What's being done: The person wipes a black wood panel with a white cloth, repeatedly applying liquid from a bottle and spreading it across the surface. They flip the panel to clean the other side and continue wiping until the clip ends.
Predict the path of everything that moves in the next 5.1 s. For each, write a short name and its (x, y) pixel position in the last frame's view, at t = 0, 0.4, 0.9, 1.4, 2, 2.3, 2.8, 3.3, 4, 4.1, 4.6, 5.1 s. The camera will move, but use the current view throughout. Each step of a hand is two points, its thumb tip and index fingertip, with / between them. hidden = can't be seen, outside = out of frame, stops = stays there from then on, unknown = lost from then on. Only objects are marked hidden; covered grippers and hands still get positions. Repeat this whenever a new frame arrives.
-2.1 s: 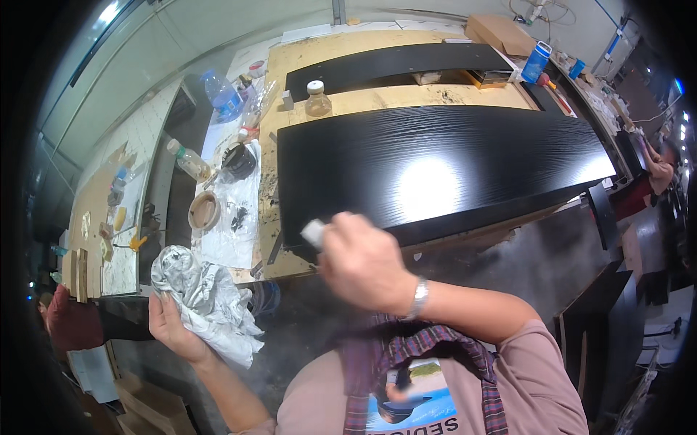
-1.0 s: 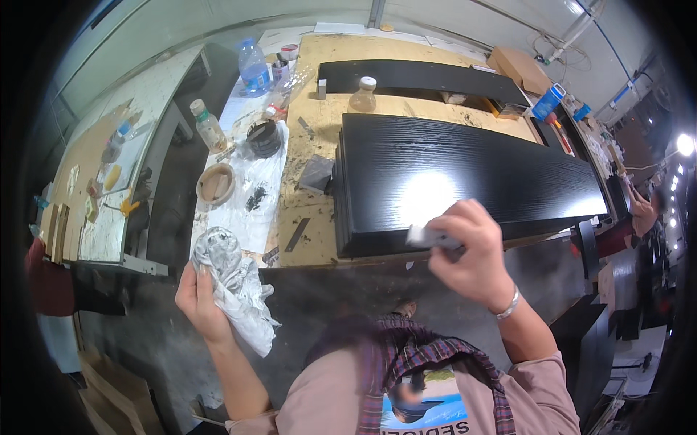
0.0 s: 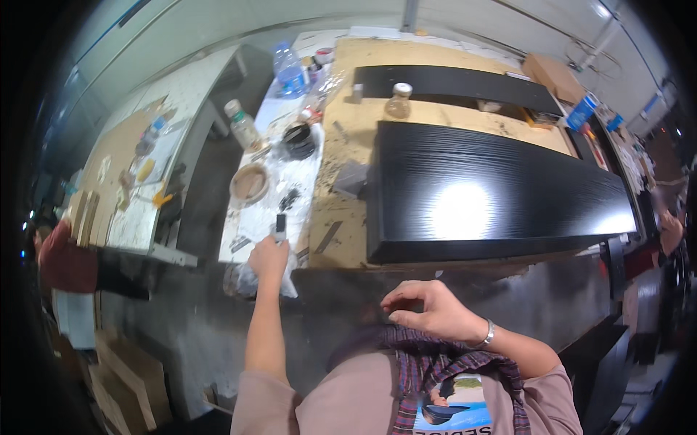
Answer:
white cloth: (261, 281) (274, 278) (522, 202) (520, 164) (586, 203) (520, 250) (505, 307) (570, 276) (578, 276) (593, 269) (635, 240) (616, 242)
black wood panel: (495, 187) (495, 187) (495, 187) (511, 186) (532, 217) (493, 219) (481, 211) (539, 178) (562, 211) (573, 212) (611, 198) (608, 218)
left hand: (285, 243)/(273, 246) (262, 242)/(265, 246) (545, 181)/(515, 151) (534, 153)/(528, 140) (582, 211)/(593, 193) (518, 252)/(530, 227) (497, 286)/(494, 280) (583, 272)/(566, 252) (579, 261)/(575, 261) (596, 255)/(591, 254) (639, 232)/(635, 234) (623, 228)/(619, 232)
right hand: (392, 316)/(382, 305) (452, 302)/(449, 291) (585, 260)/(597, 242) (601, 234)/(606, 224) (602, 243)/(603, 233) (603, 249)/(604, 230) (607, 242)/(609, 228) (647, 192)/(652, 184) (638, 204)/(638, 216) (640, 211)/(641, 227) (643, 240)/(644, 249) (631, 242)/(631, 250)

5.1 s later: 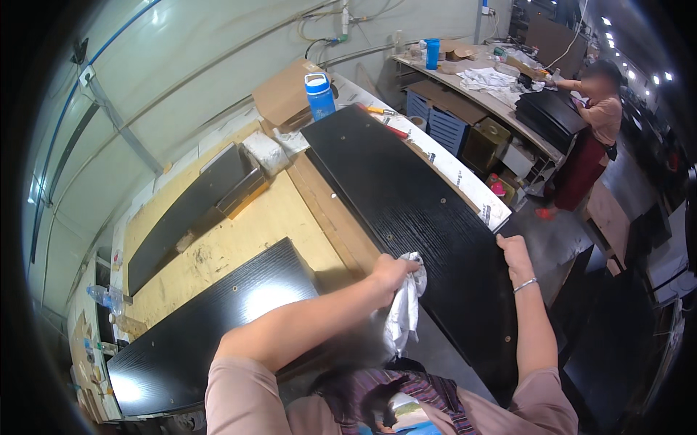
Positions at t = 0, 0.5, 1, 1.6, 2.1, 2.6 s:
white cloth: (405, 302) (388, 274) (261, 266) (262, 295) (310, 257) (358, 184)
black wood panel: (425, 228) (412, 226) (399, 228) (402, 229) (367, 197) (367, 197)
left hand: (417, 263)/(416, 273) (400, 251)/(389, 255) (224, 232)/(223, 217) (223, 282)/(222, 276) (290, 276)/(289, 239) (266, 297)/(265, 284)
right hand: (494, 236)/(498, 252) (466, 229)/(469, 233) (457, 230)/(459, 239) (465, 229)/(468, 230) (311, 286)/(305, 244) (345, 202)/(339, 198)

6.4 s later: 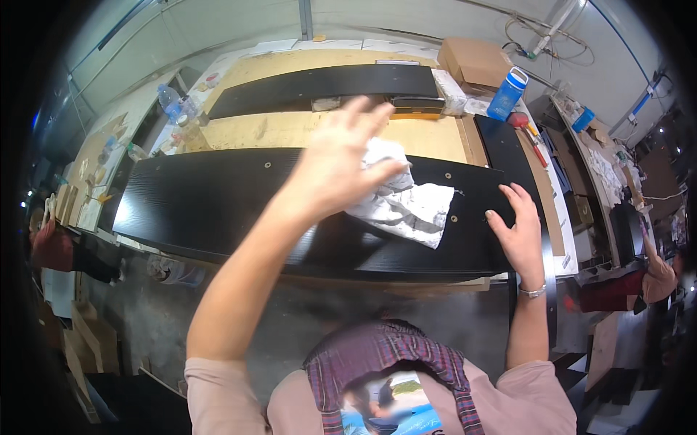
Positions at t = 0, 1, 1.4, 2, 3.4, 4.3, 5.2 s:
white cloth: (401, 201) (167, 229) (466, 317) (262, 144) (517, 313) (503, 229) (487, 260)
left hand: (396, 167)/(385, 113) (175, 214)/(176, 194) (421, 298)/(460, 283) (294, 154)/(284, 145) (487, 293)/(513, 283) (475, 247)/(494, 241) (470, 269)/(470, 250)
right hand: (491, 213)/(508, 187) (492, 217)/(512, 201) (493, 218)/(514, 203) (489, 218)/(512, 201) (501, 231)/(504, 215) (500, 262)/(495, 248) (508, 285)/(527, 251)

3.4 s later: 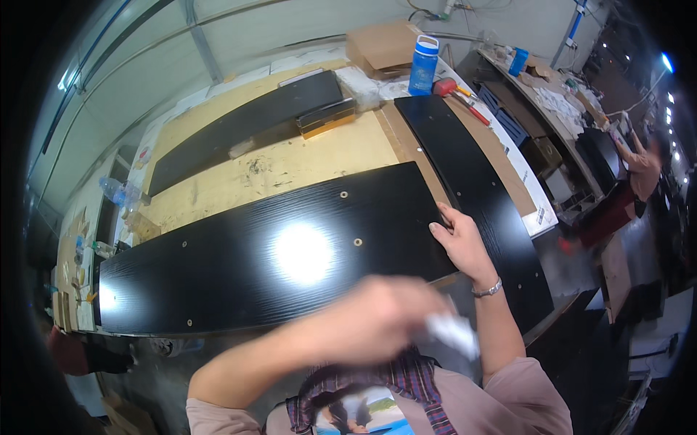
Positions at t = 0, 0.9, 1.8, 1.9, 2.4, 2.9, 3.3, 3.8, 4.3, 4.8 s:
white cloth: (449, 334) (425, 228) (414, 270) (462, 285) (508, 347) (529, 342) (517, 319) (469, 357) (549, 288) (539, 298)
black wood panel: (479, 196) (479, 196) (479, 196) (479, 196) (479, 196) (479, 196) (479, 196) (479, 196) (473, 227) (467, 230)
left hand: (414, 314)/(444, 295) (401, 257)/(423, 241) (392, 289)/(393, 264) (434, 299)/(424, 273) (411, 261)/(433, 245) (415, 261)/(435, 245) (418, 268)/(439, 253) (461, 353)/(483, 331) (538, 282)/(550, 268) (536, 299)/(539, 296)
right hand: (435, 223)/(435, 202) (443, 258)/(435, 244) (442, 295)/(462, 245) (449, 301)/(475, 255) (515, 345)/(510, 342) (535, 336)/(531, 333) (521, 324)/(524, 306) (478, 342)/(476, 334) (513, 310)/(509, 310) (507, 310)/(506, 310)

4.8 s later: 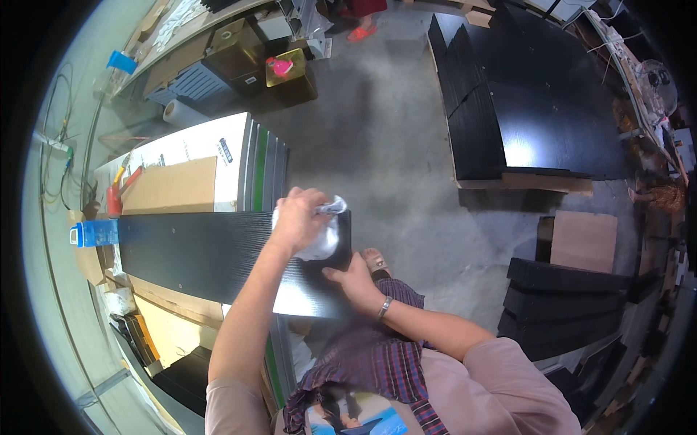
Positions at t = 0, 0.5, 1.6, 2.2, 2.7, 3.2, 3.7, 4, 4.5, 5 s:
white cloth: (318, 231) (329, 226) (318, 333) (315, 341) (355, 315) (354, 306) (305, 368) outside outside outside
black wood panel: (229, 259) (227, 261) (245, 254) (245, 247) (231, 231) (225, 217) (218, 211) (135, 291) stops
left hand: (328, 216)/(329, 206) (335, 212)/(324, 197) (317, 341)/(321, 332) (313, 345)/(308, 335) (341, 296)/(339, 299) (339, 288)/(344, 298) (286, 373)/(286, 360) outside outside outside
right hand: (322, 269)/(331, 254) (321, 268)/(332, 255) (330, 263)/(328, 253) (350, 239)/(357, 221) (319, 198)/(333, 189) (326, 191)/(331, 192) (308, 210)/(300, 196) (230, 368)/(210, 369) outside outside

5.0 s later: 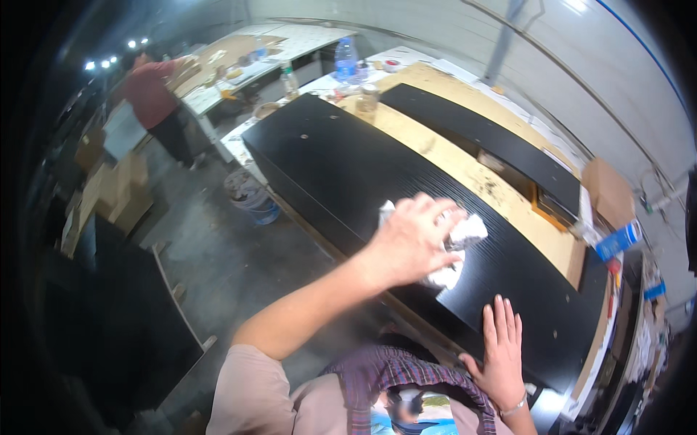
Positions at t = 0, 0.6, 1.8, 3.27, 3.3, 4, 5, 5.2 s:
white cloth: (444, 245) (406, 233) (267, 89) (277, 93) (276, 95) (245, 120) (260, 109) (260, 112)
white-capped bottle of amber liquid: (367, 103) (367, 103) (367, 103) (367, 103) (367, 103) (360, 109) (325, 82) (330, 81)
left hand: (449, 252)/(456, 212) (351, 166)/(364, 133) (274, 98)/(274, 90) (269, 113)/(264, 98) (264, 111)/(261, 98) (202, 113)/(214, 108) (258, 102)/(268, 101) (260, 104)/(270, 102)
right hand: (466, 356)/(489, 308) (437, 282)/(471, 237) (397, 168)/(419, 159) (271, 64)/(280, 68) (267, 63)/(278, 67) (362, 94)/(373, 94) (285, 103)/(289, 100) (288, 102)/(294, 99)

